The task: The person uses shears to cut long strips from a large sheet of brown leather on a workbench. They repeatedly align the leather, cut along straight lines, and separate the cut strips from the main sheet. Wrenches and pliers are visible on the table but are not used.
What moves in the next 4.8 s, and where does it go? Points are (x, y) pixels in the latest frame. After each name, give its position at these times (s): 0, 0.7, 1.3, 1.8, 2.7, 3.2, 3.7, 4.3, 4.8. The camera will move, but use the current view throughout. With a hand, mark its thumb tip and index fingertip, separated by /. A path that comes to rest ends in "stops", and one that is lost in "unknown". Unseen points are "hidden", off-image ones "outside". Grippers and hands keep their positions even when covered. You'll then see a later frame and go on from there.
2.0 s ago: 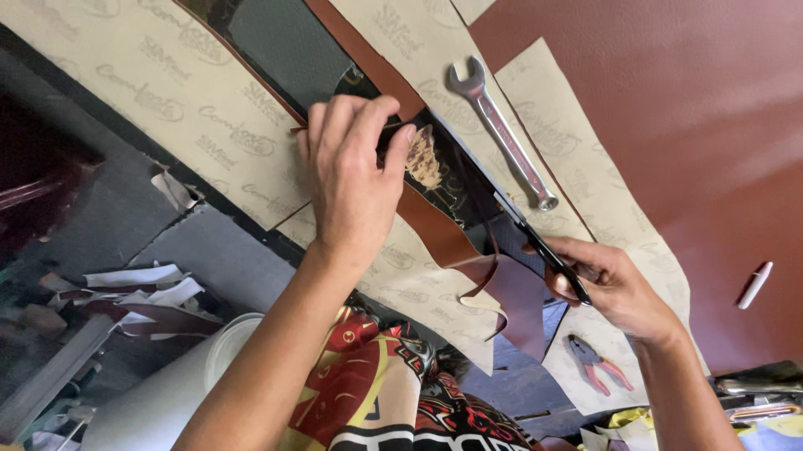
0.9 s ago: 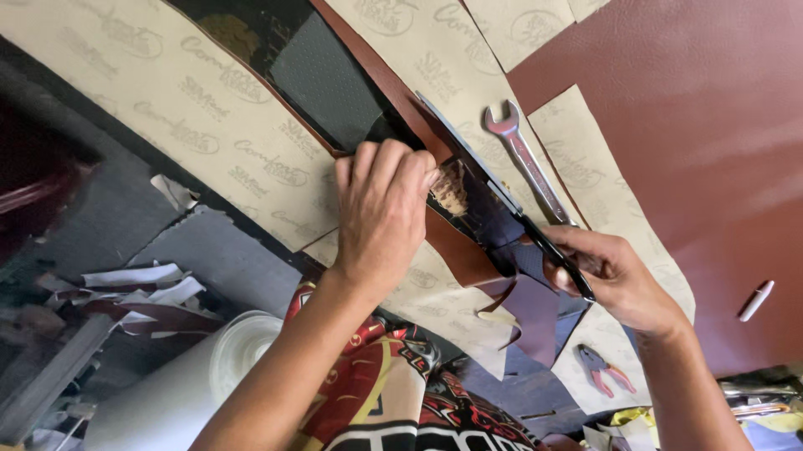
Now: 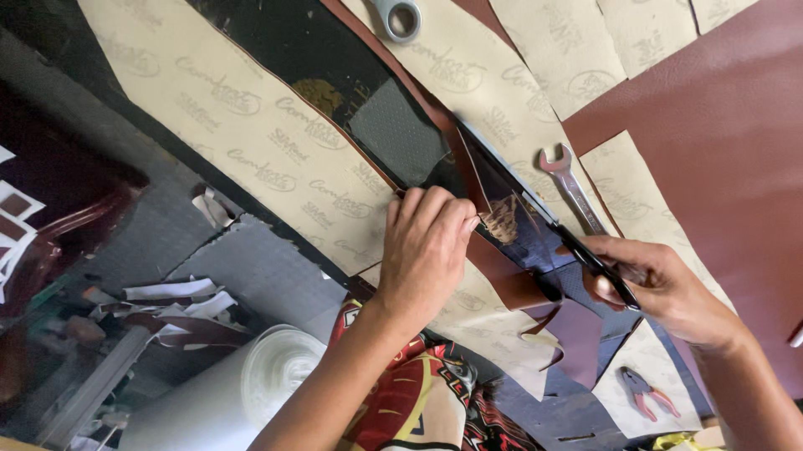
black tailor's shears: (552, 223) (522, 201) (492, 164) (463, 142) (392, 77) (356, 31) outside (431, 270) (622, 370)
thin brown leather offcut: (452, 144) (438, 142) (422, 139) (409, 140) (362, 129) (345, 132) (340, 133) (293, 237) hidden
left hand: (475, 221)/(471, 215) (470, 223)/(464, 217) (465, 243)/(461, 238) (450, 252)/(448, 245) (438, 272)/(435, 268) (436, 281)/(432, 274) (440, 278)/(436, 272) (275, 317)/(280, 307) (279, 282)/(282, 263)
right hand: (606, 282)/(574, 248) (564, 256)/(543, 221) (533, 228)/(513, 188) (522, 213)/(492, 176) (450, 159)/(439, 133) (410, 120)/(401, 91) (376, 92)/(363, 68) (504, 330)/(472, 291) (620, 435)/(607, 402)

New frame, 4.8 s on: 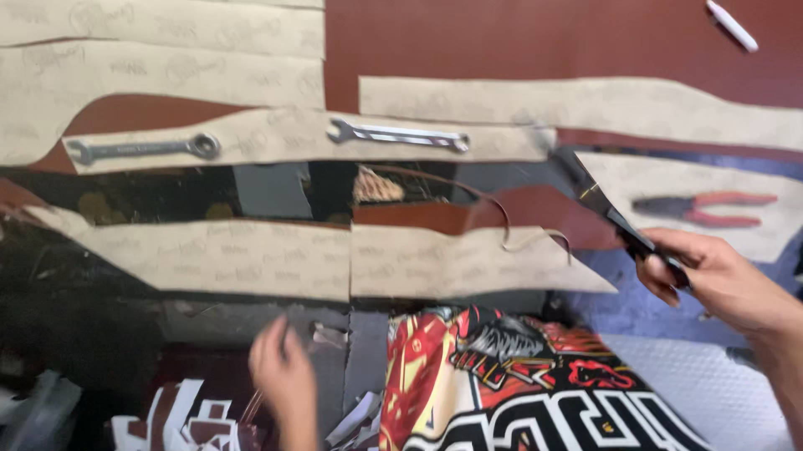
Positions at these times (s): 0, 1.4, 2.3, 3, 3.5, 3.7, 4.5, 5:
black tailor's shears: (602, 207) (523, 243) (524, 242) (527, 239) (528, 233) (529, 229) (623, 175) (637, 144)
left hand: (290, 337)/(283, 324) (511, 164)/(536, 141) (510, 168)/(535, 142) (509, 167)/(535, 141) (508, 167)/(535, 139) (507, 168)/(535, 139) (515, 178)/(529, 145) (513, 177)/(529, 144)
right hand: (648, 261)/(621, 243) (524, 296)/(504, 273) (522, 293)/(505, 271) (529, 289)/(510, 267) (527, 284)/(511, 263) (526, 279)/(513, 258) (693, 213)/(657, 197) (730, 162)/(686, 145)

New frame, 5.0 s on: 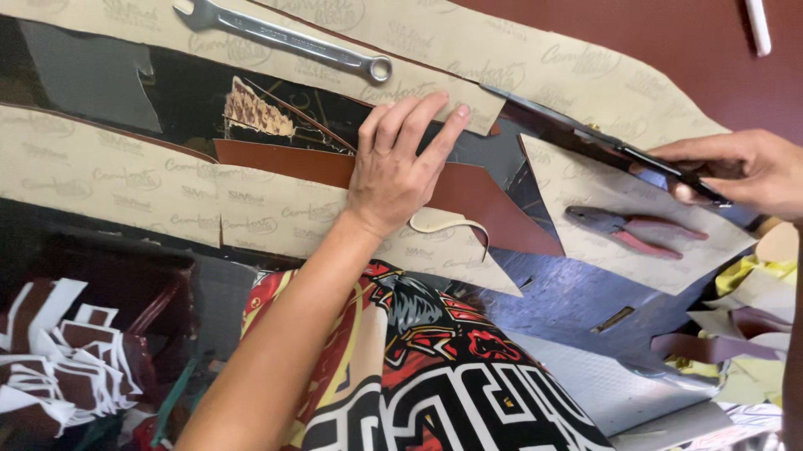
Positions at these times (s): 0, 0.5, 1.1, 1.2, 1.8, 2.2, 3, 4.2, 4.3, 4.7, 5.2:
black tailor's shears: (602, 140) (593, 133) (543, 100) (538, 103) (496, 88) (494, 91) (446, 73) (381, 49) (370, 42) (417, 47) (374, 37)
left hand: (444, 144)/(471, 105) (438, 145)/(453, 110) (429, 153)/(443, 109) (428, 152)/(442, 108) (432, 152)/(441, 118) (431, 146)/(439, 117) (428, 154)/(436, 128) (154, 34)/outside stops
right hand: (686, 190)/(651, 157) (667, 176)/(631, 145) (624, 155)/(585, 121) (621, 152)/(585, 120) (577, 144)/(535, 116) (557, 143)/(527, 113) (502, 118)/(481, 102) (434, 108)/(415, 89) (426, 105)/(401, 78) (482, 92)/(453, 81) (435, 93)/(413, 57)

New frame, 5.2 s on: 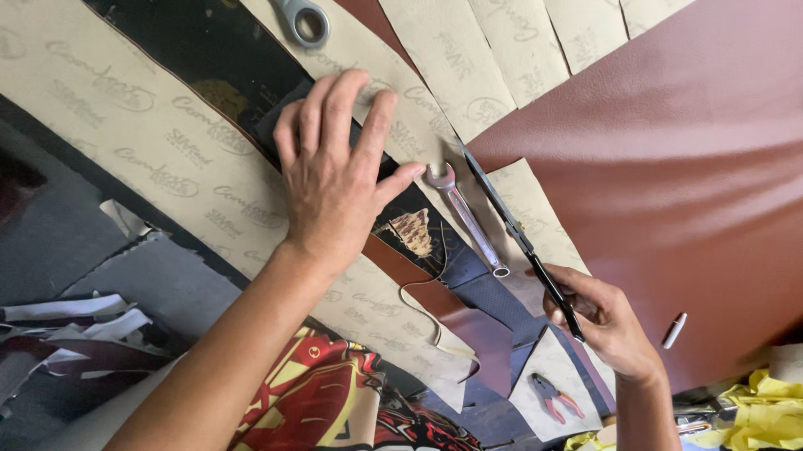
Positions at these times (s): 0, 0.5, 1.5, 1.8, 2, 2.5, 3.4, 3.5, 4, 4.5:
black tailor's shears: (521, 238) (507, 223) (511, 184) (507, 171) (509, 164) (499, 139) (481, 137) (475, 129) (446, 122) (418, 102)
left hand: (418, 170)/(388, 95) (417, 172)/(388, 97) (414, 162)/(373, 88) (415, 162)/(373, 91) (416, 162)/(371, 90) (411, 150)/(373, 86) outside outside (267, 12)/outside (280, 29)/outside
right hand: (553, 311)/(539, 269) (540, 297)/(521, 262) (565, 255)/(537, 218) (559, 238)/(532, 207) (561, 223)/(534, 195) (551, 210)/(528, 180) (533, 188)/(507, 164) (525, 193)/(501, 162) (482, 193)/(465, 164) (438, 181)/(435, 151)

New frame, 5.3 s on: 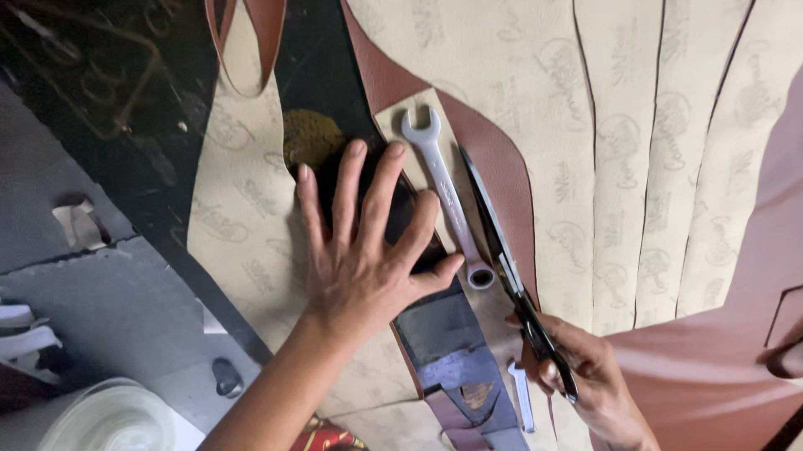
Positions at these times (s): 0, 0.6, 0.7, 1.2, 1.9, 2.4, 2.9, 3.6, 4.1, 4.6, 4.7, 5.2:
black tailor's shears: (512, 278) (500, 251) (500, 249) (500, 250) (642, 191) (623, 115) (637, 77) (594, 70) (688, 247) outside outside outside
large ratchet wrench: (445, 194) (445, 194) (445, 194) (445, 194) (445, 194) (445, 194) (445, 194) (445, 194) (445, 194) (445, 194) (453, 205) (511, 369)
left hand: (456, 257)/(428, 197) (457, 258)/(429, 198) (456, 257)/(428, 200) (458, 263)/(427, 204) (458, 260)/(428, 207) (462, 262)/(431, 207) (462, 259)/(428, 207) (461, 258)/(429, 211) (461, 269)/(446, 197) (448, 240)/(472, 225) (441, 222)/(447, 225) (505, 412)/(511, 402)
right hand: (535, 363)/(514, 322) (526, 343)/(504, 302) (527, 340)/(505, 296) (535, 344)/(513, 299) (708, 242)/(679, 243) (631, 106)/(604, 98) (556, 60)/(545, 49) (576, 71)/(571, 52) (801, 290)/(729, 245) outside outside outside

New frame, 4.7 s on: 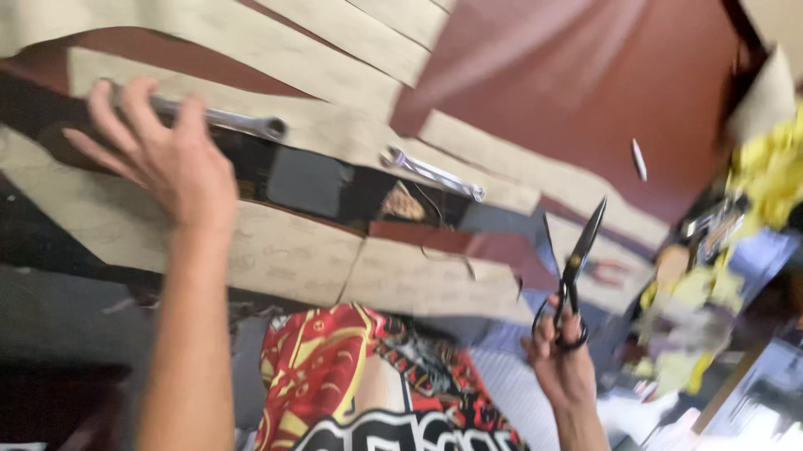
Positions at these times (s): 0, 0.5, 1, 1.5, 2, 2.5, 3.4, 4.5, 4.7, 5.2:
black tailor's shears: (572, 269) (615, 333) (660, 308) (646, 303) (655, 311) (679, 304) stops
large ratchet wrench: (194, 113) (341, 171) (606, 216) (614, 187) (600, 185) (600, 185) (600, 185) (623, 144) (631, 154) (629, 154)
small shiny combination wrench: (433, 174) (433, 174) (433, 174) (433, 174) (433, 174) (440, 205) (490, 227) stops
large brown leather sheet: (571, 88) (571, 88) (571, 88) (571, 88) (571, 88) (571, 88) (605, 124) stops
curved beige-backed leather strip: (345, 138) (345, 138) (345, 138) (345, 138) (345, 138) (358, 159) (371, 163) stops
long beige pattern strip: (546, 173) (546, 173) (546, 173) (546, 173) (546, 173) (546, 173) (550, 184) (584, 195) stops
left hand: (192, 129)/(199, 127) (333, 195)/(329, 186) (610, 233)/(618, 227) (616, 228)/(629, 218) (498, 286)/(506, 268) (508, 241)/(521, 208) (504, 162)/(516, 131) (550, 214)/(566, 189) (538, 200)/(554, 174) (510, 184)/(515, 153)
right hand: (576, 313)/(552, 300) (607, 374)/(584, 354) (633, 337)/(632, 328) (622, 333)/(635, 325) (633, 336)/(647, 329) (607, 331)/(619, 318) (644, 248)/(666, 228) (655, 171)/(665, 166) (661, 204)/(678, 191) (656, 259)/(678, 254)

